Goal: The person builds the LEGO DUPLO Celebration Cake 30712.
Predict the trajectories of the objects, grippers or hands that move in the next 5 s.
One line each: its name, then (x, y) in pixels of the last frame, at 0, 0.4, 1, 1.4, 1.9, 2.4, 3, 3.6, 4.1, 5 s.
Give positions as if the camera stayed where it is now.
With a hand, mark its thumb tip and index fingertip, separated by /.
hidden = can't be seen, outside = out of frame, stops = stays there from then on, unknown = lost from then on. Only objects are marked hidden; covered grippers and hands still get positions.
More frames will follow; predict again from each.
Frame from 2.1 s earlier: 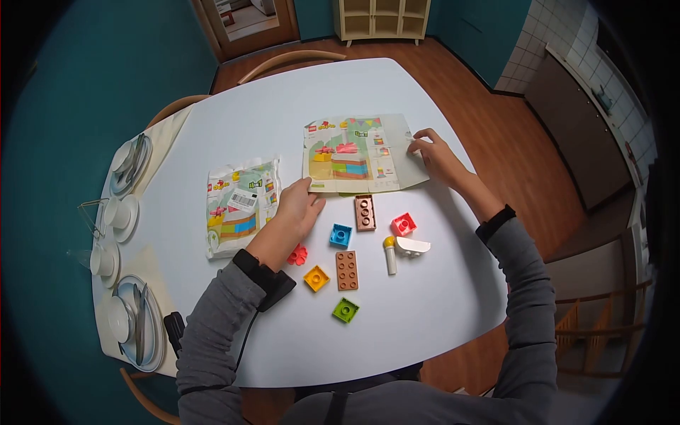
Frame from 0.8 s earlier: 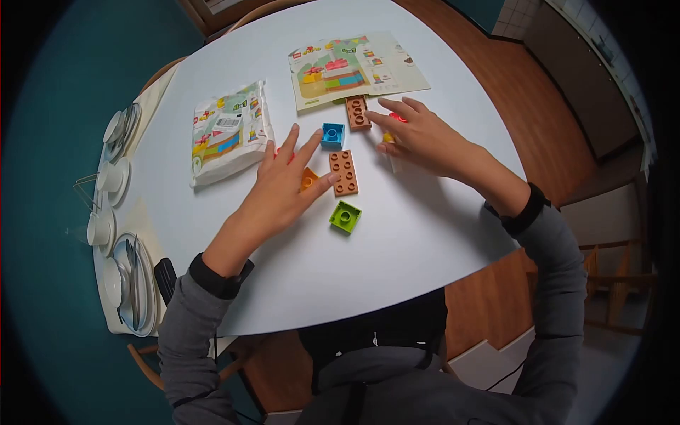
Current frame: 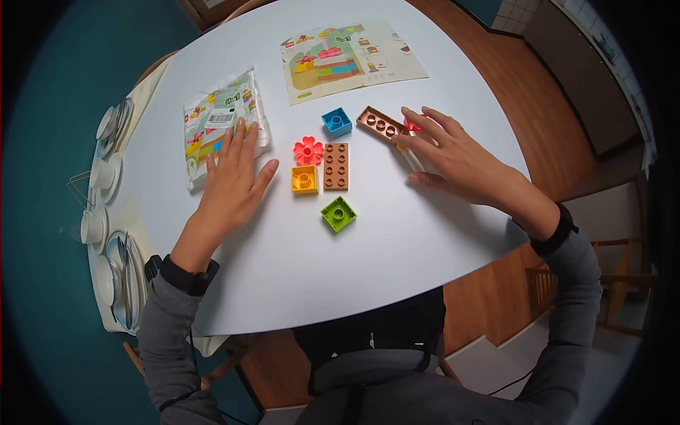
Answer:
brown 2x4 plate: (381, 125) (381, 134) (376, 169) (379, 172) hidden hidden (380, 167) stops
brown 2x4 plate: (337, 167) (337, 167) (337, 167) (337, 167) (331, 162) (353, 183) (346, 182) (355, 199) (341, 204) (334, 210)
green 2x2 brick: (339, 215) (339, 215) (339, 215) (339, 215) (339, 215) (339, 215) (343, 224) (377, 194) (360, 206) (359, 205)
white toy candle with yellow flame: (409, 158) (409, 158) (409, 158) (409, 158) (409, 158) (409, 158) (409, 158) (409, 158) (409, 158) (395, 156)
left hand: (274, 159)/(257, 123) (270, 165)/(257, 129) (299, 199)/(300, 156) (296, 187)/(296, 169) (295, 196)/(291, 171) (293, 196)/(290, 167) (288, 196)/(286, 166) (330, 230)/(338, 192) (327, 252)/(330, 204) (323, 260)/(325, 211)
right hand: (411, 173)/(402, 133) (399, 153)/(399, 133) (397, 173)/(373, 151) (403, 169)/(380, 155) (334, 181)/(340, 152) (365, 192)/(358, 174) (372, 229)/(339, 201) (393, 202)/(367, 172) (381, 209)/(363, 192) (395, 177)/(387, 155)

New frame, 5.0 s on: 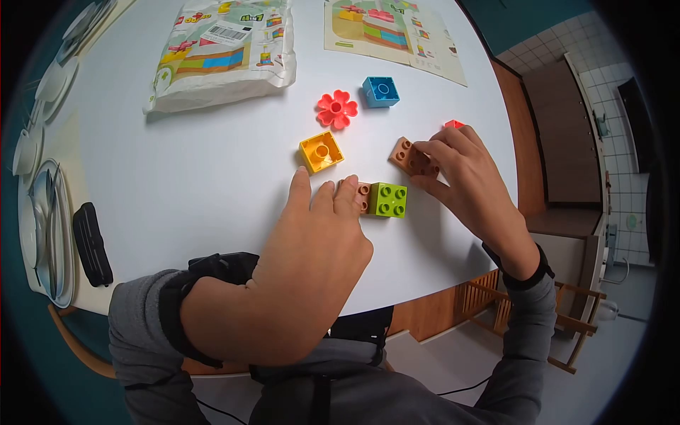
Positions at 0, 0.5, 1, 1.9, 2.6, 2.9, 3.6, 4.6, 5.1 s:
brown 2x4 plate: (363, 198) (364, 198) (366, 198) (370, 185) (363, 193) (347, 200) hidden hidden hidden
green 2x2 brick: (389, 200) (389, 200) (390, 200) hidden (385, 194) hidden hidden (362, 225) (360, 203)
blue 2x2 brick: (380, 91) (380, 91) (381, 98) (399, 188) (407, 180) (365, 195) (369, 196) (383, 229) (387, 214)
left hand: (329, 254)/(345, 194) (328, 254)/(344, 193) (329, 257)/(347, 195) (343, 254)/(349, 194) (328, 280)/(339, 205) (317, 292)/(309, 229) (319, 284)/(316, 213) (314, 286)/(346, 230) (332, 270)/(346, 206)
right hand: (423, 177)/(424, 152) (449, 174)/(450, 156) (387, 111)/(385, 69) (399, 209)/(386, 152) (415, 202)/(405, 155) (378, 211)/(364, 172) (381, 202)/(366, 182) (412, 234)/(382, 201) (405, 213)/(373, 181)

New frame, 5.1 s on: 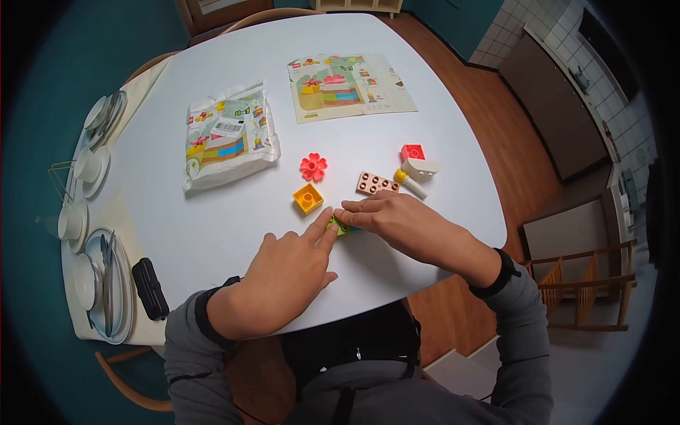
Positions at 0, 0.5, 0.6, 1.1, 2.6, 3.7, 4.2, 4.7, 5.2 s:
brown 2x4 plate: (377, 186) (378, 186) (379, 185) (349, 208) (355, 207) (351, 204) (352, 202) (353, 203) (353, 196)
green 2x2 brick: (337, 224) (337, 221) (339, 221) (323, 219) hidden (342, 225) (345, 223) (346, 221) hidden
blue 2x2 brick: (360, 229) (359, 217) (359, 216) hidden hidden (360, 224) (363, 222) (364, 219) (363, 213)
coral flower piece: (313, 167) (313, 167) (313, 167) (313, 167) (315, 169) (366, 183) (388, 189) (381, 183) (372, 190)
left hand: (326, 273)/(326, 228) (328, 268)/(320, 243) (326, 272)/(323, 233) (294, 247)/(287, 204) (316, 276)/(324, 219) (318, 271)/(332, 213) (319, 268)/(337, 210) stops
right hand: (373, 224)/(342, 207) (378, 188)/(376, 165) (376, 192)/(376, 171) (350, 220)/(338, 201) (325, 169)/(304, 159) (361, 196)/(364, 175) (368, 209)/(388, 188) (368, 193)/(374, 176) (355, 208)/(368, 181)

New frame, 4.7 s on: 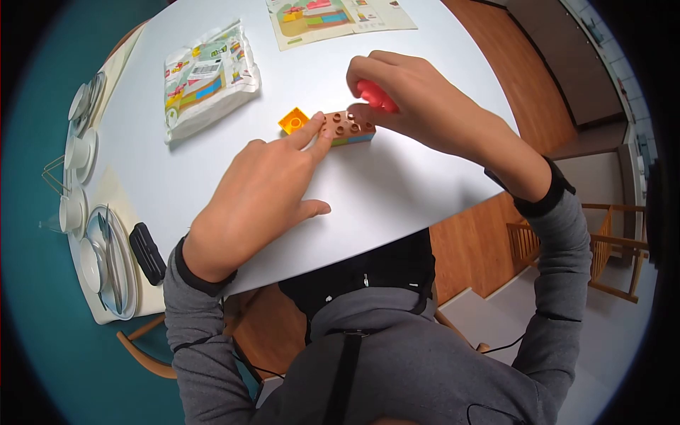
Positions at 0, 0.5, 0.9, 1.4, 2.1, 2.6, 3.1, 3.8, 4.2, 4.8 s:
brown 2x4 plate: (347, 124) (347, 116) (351, 118) (349, 121) (350, 121) (338, 124) (336, 128) (329, 127) (336, 122) (330, 124)
coral red 2x2 brick: (409, 66) (409, 66) hidden hidden (407, 66) (341, 109) (343, 112) (330, 113) stops
coral flower piece: (376, 96) (366, 105) (359, 76) (345, 78) (338, 73) stops
left hand: (312, 201)/(325, 131) (314, 199)/(326, 130) (312, 195)/(321, 129) (315, 195)/(319, 132) (313, 195)/(317, 133) (314, 194)/(319, 131) (314, 189)/(316, 132) (320, 186)/(321, 126) (324, 189)/(325, 131) unknown
right hand: (360, 107)/(365, 87) (347, 127)/(360, 96) (334, 96)/(349, 76) (334, 89)/(337, 68) (406, 79)/(394, 56) (347, 127)/(347, 101) (352, 128)/(330, 99) (333, 127)/(324, 96) (345, 70)/(345, 63) (398, 92)/(399, 84)

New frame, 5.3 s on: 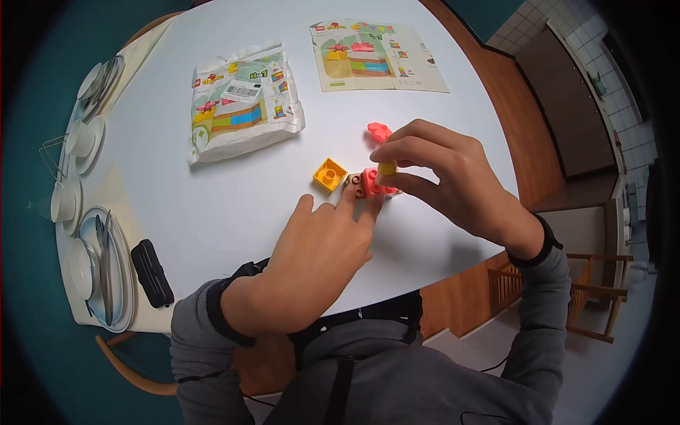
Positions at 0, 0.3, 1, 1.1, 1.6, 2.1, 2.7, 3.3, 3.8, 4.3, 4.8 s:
brown 2x4 plate: (361, 185) (361, 185) (378, 175) (389, 142) (338, 95) stops
brown 2x4 plate: hidden hidden hidden (393, 166) (338, 112) stops
green 2x2 brick: hidden hidden (372, 190) (378, 157) (327, 104) stops
blue 2x2 brick: hidden hidden hidden (408, 165) (349, 108) stops
coral red 2x2 brick: (373, 183) (373, 182) (394, 172) (403, 137) (340, 90) stops
yellow 2x2 brick: (329, 175) (329, 175) (329, 175) (329, 175) (333, 174) (334, 173) (338, 166) (340, 168) (364, 145) (343, 172) (351, 161)
coral flower piece: (379, 132) (379, 132) (379, 132) (379, 132) (379, 132) (382, 134) (409, 153) (388, 154) stops
white toy candle with yellow flame: (387, 171) (391, 171) (414, 160) (426, 115) (346, 64) stops
left hand: (359, 251)/(366, 195) (360, 252)/(366, 197) (355, 262)/(378, 193) (353, 260)/(371, 189) (335, 240)/(324, 186) (338, 218)/(337, 170) (337, 210)/(326, 168) (339, 214)/(331, 166) (344, 220)/(341, 155) (339, 218)/(341, 157) (339, 222)/(344, 160)
right hand: (393, 177)/(382, 154) (398, 181)/(390, 159) (408, 162)/(400, 134) (413, 121)/(408, 90) (342, 77)/(338, 47) (384, 140)/(378, 117) (413, 169)/(409, 140) (362, 185)/(370, 147) (376, 164)/(370, 134) (355, 172)/(356, 152) (401, 166)/(392, 138)

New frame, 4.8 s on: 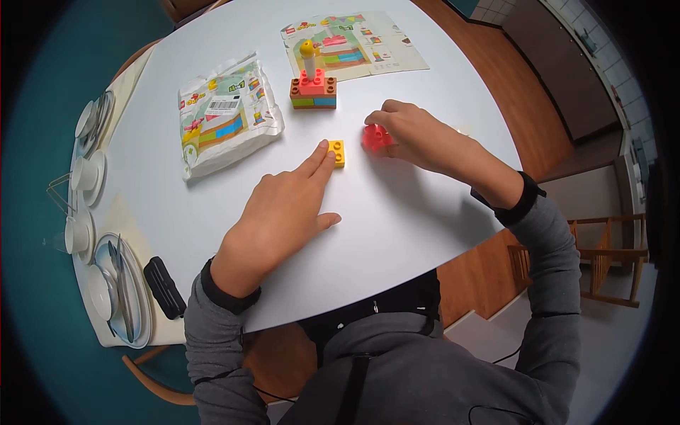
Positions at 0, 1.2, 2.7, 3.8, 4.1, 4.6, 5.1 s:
brown 2x4 plate: (313, 90) (313, 90) (305, 93) (325, 104) (326, 104) (322, 112) (329, 113)
blue 2x2 brick: (324, 102) (324, 102) (331, 104) (339, 116) stops
coral red 2x2 brick: (312, 83) (312, 83) (316, 87) (386, 94) (377, 100) (340, 92) (339, 90)
yellow 2x2 brick: (335, 153) (342, 165) (355, 155) stops
coral flower piece: (375, 138) (341, 150) (358, 141) stops
white toy candle with yellow flame: (309, 58) (309, 58) (315, 62) (390, 75) (388, 106) (350, 92) (342, 78)
white curved frosting brick: (463, 133) (463, 133) (463, 133) (376, 103) (371, 100) (340, 93) (334, 89)
left hand: (328, 214)/(325, 153) (326, 220)/(321, 156) (308, 109)/(301, 84) (316, 122)/(306, 100) (318, 123)/(307, 101) (315, 125)/(303, 87) (318, 124)/(308, 92)
right hand: (386, 149)/(373, 123) (360, 165)/(339, 135) (315, 96)/(320, 78) (384, 105)/(387, 88) (379, 109)/(374, 91) (338, 104)/(333, 77) (338, 100)/(329, 76)

